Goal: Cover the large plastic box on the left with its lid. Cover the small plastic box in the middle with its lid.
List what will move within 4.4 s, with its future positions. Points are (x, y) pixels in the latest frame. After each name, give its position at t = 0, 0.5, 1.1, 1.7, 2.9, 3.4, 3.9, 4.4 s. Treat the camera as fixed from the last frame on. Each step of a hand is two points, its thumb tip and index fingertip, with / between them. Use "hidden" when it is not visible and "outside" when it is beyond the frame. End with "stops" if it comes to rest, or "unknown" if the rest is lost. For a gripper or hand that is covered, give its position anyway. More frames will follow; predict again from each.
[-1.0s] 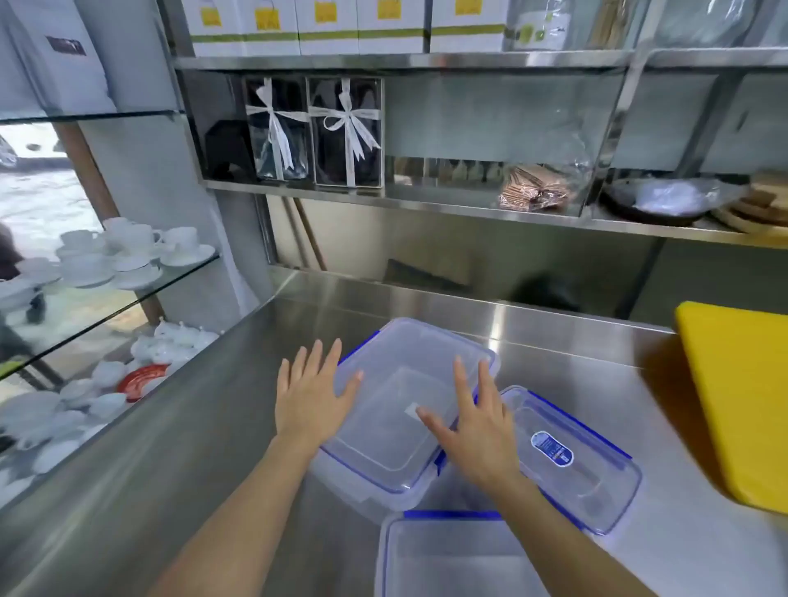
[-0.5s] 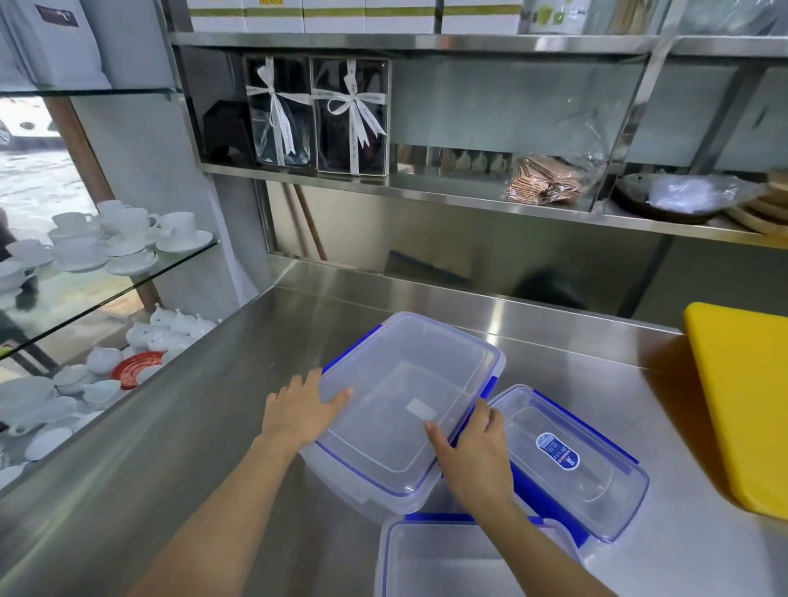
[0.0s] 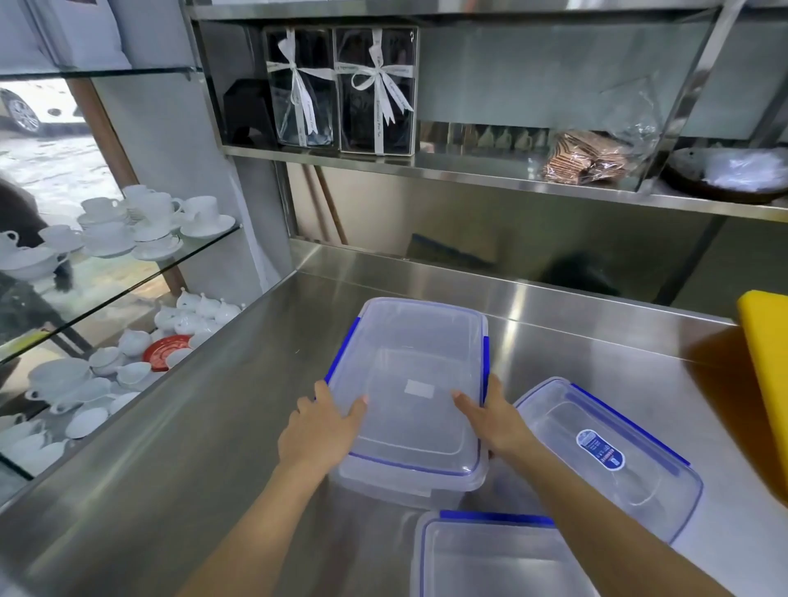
large clear plastic box with blue-clipped lid: (410, 396) (411, 389) (414, 331) (493, 350) (403, 325) stops
small clear lidded box with blue label: (603, 463) (603, 463) (603, 463) (603, 463) (555, 427) (556, 423) (550, 370) (547, 341)
left hand: (362, 393)/(321, 385) (366, 487)/(369, 386) (383, 375)/(384, 324) (451, 379)/(458, 330) (570, 429)/(513, 388) (550, 474)/(532, 438) (552, 439)/(529, 375) (549, 410)/(523, 341)
right hand: (451, 385)/(472, 374) (435, 497)/(462, 381) (435, 392)/(453, 322) (525, 412)/(533, 367) (576, 437)/(599, 425) (575, 467)/(593, 422) (569, 416)/(584, 391) (545, 408)/(582, 355)

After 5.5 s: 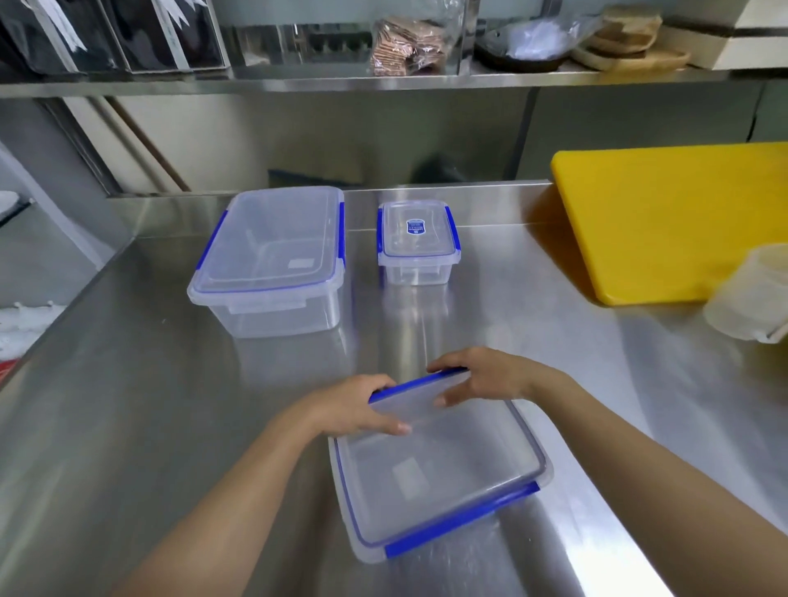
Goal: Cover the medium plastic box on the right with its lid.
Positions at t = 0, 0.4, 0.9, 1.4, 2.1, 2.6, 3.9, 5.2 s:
medium clear plastic box with blue-clipped lid: (437, 462) (440, 465) (460, 377) (510, 356) (539, 258) (517, 217) (538, 226) (538, 226)
left hand: (413, 431)/(405, 405) (406, 413)/(391, 392) (452, 421)/(409, 353) (501, 435)/(455, 336) (512, 348)/(507, 317) (522, 289)/(496, 236) (418, 238)/(386, 219) (277, 257)/(252, 246)
right hand: (433, 399)/(426, 365) (434, 393)/(440, 360) (482, 359)/(509, 367) (494, 421)/(497, 355) (538, 301)/(549, 313) (516, 272)/(535, 233) (461, 250)/(471, 222) (314, 298)/(326, 244)

